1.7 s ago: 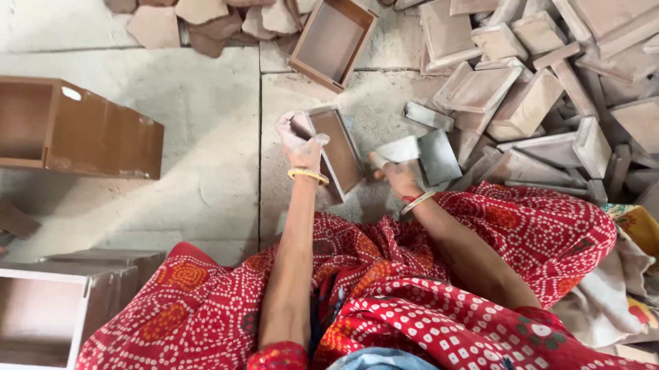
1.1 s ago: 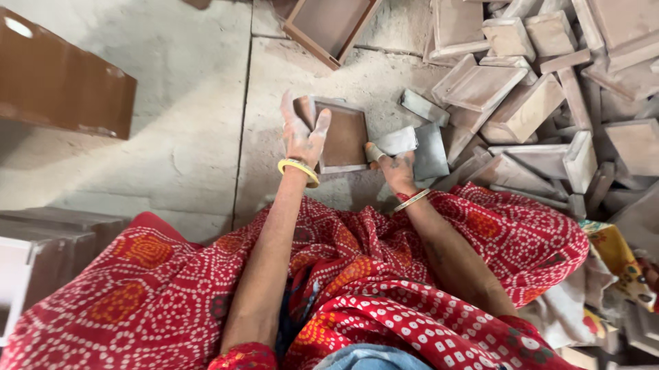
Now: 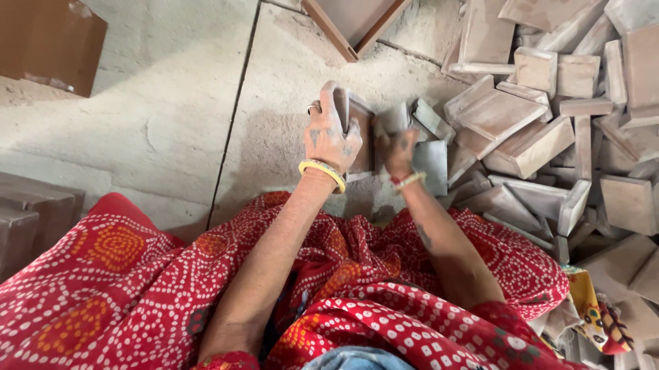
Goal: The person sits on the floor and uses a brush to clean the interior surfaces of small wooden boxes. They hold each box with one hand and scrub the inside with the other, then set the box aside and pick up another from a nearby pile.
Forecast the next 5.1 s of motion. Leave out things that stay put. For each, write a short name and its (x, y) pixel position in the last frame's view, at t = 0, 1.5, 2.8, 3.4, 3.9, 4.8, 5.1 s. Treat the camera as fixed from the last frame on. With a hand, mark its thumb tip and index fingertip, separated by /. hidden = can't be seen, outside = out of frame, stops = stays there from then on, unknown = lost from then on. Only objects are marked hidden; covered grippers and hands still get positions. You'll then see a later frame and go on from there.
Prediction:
shallow brown wooden box: (352, 134) (354, 136) (357, 113) (343, 126) (337, 130) (338, 125) (339, 125)
small whitish sanding block: (392, 120) (386, 157) (424, 149) (369, 159) (376, 121) (373, 147) (369, 168)
left hand: (351, 123)/(332, 81) (350, 124)/(331, 85) (357, 114)/(324, 92) (358, 122)/(324, 82) (341, 123)/(310, 84) stops
right hand: (380, 133)/(378, 122) (371, 165)/(371, 150) (398, 144)/(399, 136) (351, 162)/(354, 154) (362, 129)/(362, 111) (356, 153)/(351, 140) (354, 173)/(353, 156)

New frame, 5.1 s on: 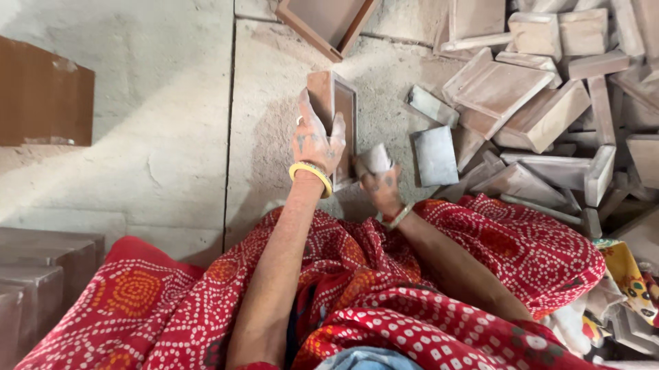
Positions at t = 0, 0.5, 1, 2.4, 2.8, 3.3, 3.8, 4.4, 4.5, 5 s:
shallow brown wooden box: (335, 125) (334, 129) (336, 125) (335, 119) (325, 121) (312, 129) (331, 125) (328, 124) (333, 124) (345, 114)
small whitish sanding block: (374, 160) (378, 170) (373, 136) (371, 99) (391, 138) (400, 135) (380, 105) (382, 125) (382, 104) (394, 106)
left hand: (339, 119)/(302, 89) (335, 120)/(298, 91) (337, 120)/(301, 94) (339, 112)/(299, 89) (335, 109)/(300, 80) (304, 104)/(263, 80) (328, 102)/(301, 86) (326, 100)/(302, 86) (330, 97)/(302, 81) (340, 95)/(306, 72)
right hand: (360, 167)/(356, 151) (361, 179)/(356, 161) (356, 139)/(353, 127) (359, 118)/(356, 104) (372, 145)/(372, 128) (377, 137)/(387, 126) (366, 119)/(371, 112) (366, 124)/(372, 103) (367, 117)/(380, 97) (373, 119)/(373, 103)

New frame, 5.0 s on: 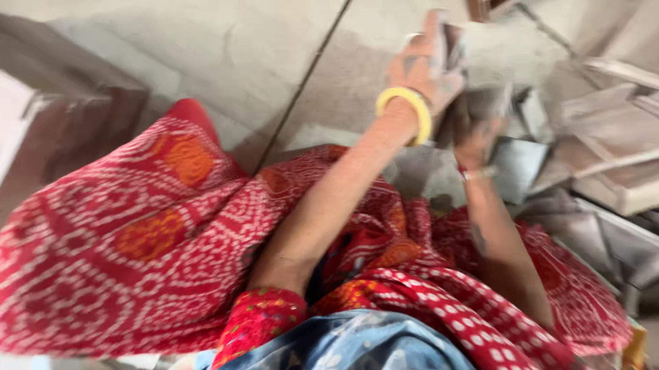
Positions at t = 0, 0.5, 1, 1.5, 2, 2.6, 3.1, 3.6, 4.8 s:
shallow brown wooden box: (453, 87) (442, 88) (444, 90) (435, 90) (447, 58) (432, 71) (432, 73) (432, 72) (391, 79)
small whitish sanding block: (488, 104) (489, 84) (484, 98) (469, 102) (494, 136) (452, 107) (471, 51) (465, 79) (481, 141)
left hand: (461, 64)/(441, 21) (450, 62)/(434, 26) (453, 60)/(438, 22) (444, 55)/(429, 25) (435, 82)/(409, 53) (430, 102)/(404, 48) (429, 106)/(400, 52) (430, 106)/(402, 50) (350, 78)/(369, 76)
right hand: (457, 107)/(469, 90) (457, 104)/(458, 100) (462, 110)/(462, 93) (450, 101)/(455, 84) (468, 128)/(473, 119) (435, 108)/(433, 94) (444, 79)/(444, 61) (444, 85)/(444, 65) (459, 142)/(463, 128)

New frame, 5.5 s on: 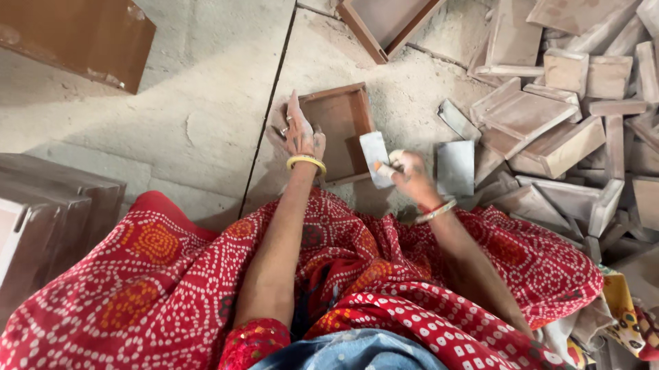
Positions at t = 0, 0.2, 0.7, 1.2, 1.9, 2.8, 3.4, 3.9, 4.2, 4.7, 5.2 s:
shallow brown wooden box: (333, 137) (336, 139) (344, 143) (344, 144) (325, 142) (334, 145) (344, 144) (342, 140) (344, 135) (338, 128) (339, 142)
small whitish sanding block: (376, 159) (374, 161) (375, 137) (362, 78) (370, 167) (373, 162) (369, 104) (365, 78) (386, 186) (390, 167) (383, 133)
left hand: (298, 102)/(290, 88) (307, 117)/(294, 86) (318, 129)/(300, 95) (322, 140)/(301, 105) (313, 130)/(291, 108) (318, 133)/(290, 106) (327, 143)/(304, 108) (320, 128)/(300, 93) (326, 99)/(306, 79) (309, 129)/(285, 108) (308, 121)/(295, 103)
right hand: (383, 165)/(383, 161) (380, 165)/(383, 163) (389, 141)/(385, 135) (378, 93)/(378, 85) (378, 177)/(379, 173) (384, 169)/(383, 163) (382, 114)/(382, 113) (368, 89)/(374, 89) (386, 185)/(390, 184) (393, 173)/(393, 169) (391, 134)/(391, 130)

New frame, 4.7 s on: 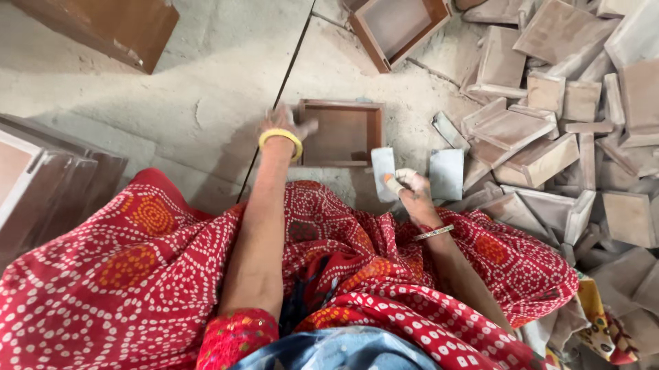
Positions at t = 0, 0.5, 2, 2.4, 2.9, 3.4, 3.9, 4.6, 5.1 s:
shallow brown wooden box: (338, 134) (338, 150) (340, 145) (341, 143) (339, 121) (334, 123) (336, 143) stops
small whitish sanding block: (384, 174) (379, 142) (382, 139) (382, 111) (392, 181) (391, 165) (365, 152) (366, 140) (363, 112)
left hand: (310, 132)/(289, 110) (311, 124)/(300, 106) (309, 124)/(301, 104) (310, 122)/(302, 103) (311, 119)/(307, 92) (314, 113)/(298, 76) (313, 132)/(297, 95) (309, 111)/(288, 101) (311, 120)/(292, 109)
right hand: (387, 179)/(387, 176) (387, 143)/(387, 140) (395, 147)/(386, 143) (391, 123)/(391, 117) (396, 184)/(395, 180) (392, 173)/(392, 170) (370, 152)/(371, 154) (372, 137)/(372, 136) (371, 113)/(371, 105)

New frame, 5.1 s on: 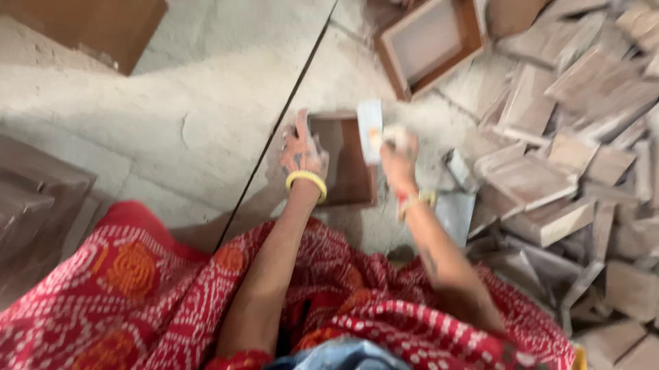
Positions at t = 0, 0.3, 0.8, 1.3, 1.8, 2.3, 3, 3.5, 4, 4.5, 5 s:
shallow brown wooden box: (340, 160) (339, 154) (337, 155) (341, 160) (340, 151) (339, 133) (329, 154) stops
small whitish sanding block: (371, 131) (370, 137) (371, 186) (372, 167) (374, 155) (386, 199) (378, 182) (372, 147) (367, 126) (370, 113) (372, 123)
left hand: (313, 133)/(294, 117) (308, 138)/(301, 103) (303, 118)/(299, 116) (316, 146)/(300, 112) (322, 135)/(307, 94) (293, 157)/(285, 127) (291, 148)/(279, 122) (291, 148)/(284, 125) (292, 154)/(282, 134) (296, 153)/(283, 130) (296, 152)/(285, 127)
right hand: (379, 133)/(381, 124) (380, 142)/(379, 139) (380, 194)/(382, 191) (378, 163)/(382, 163) (379, 164)/(381, 157) (390, 203)/(390, 204) (383, 185)/(386, 184) (384, 151)/(384, 150) (376, 136)/(381, 140) (380, 129)/(383, 128) (383, 138)/(388, 130)

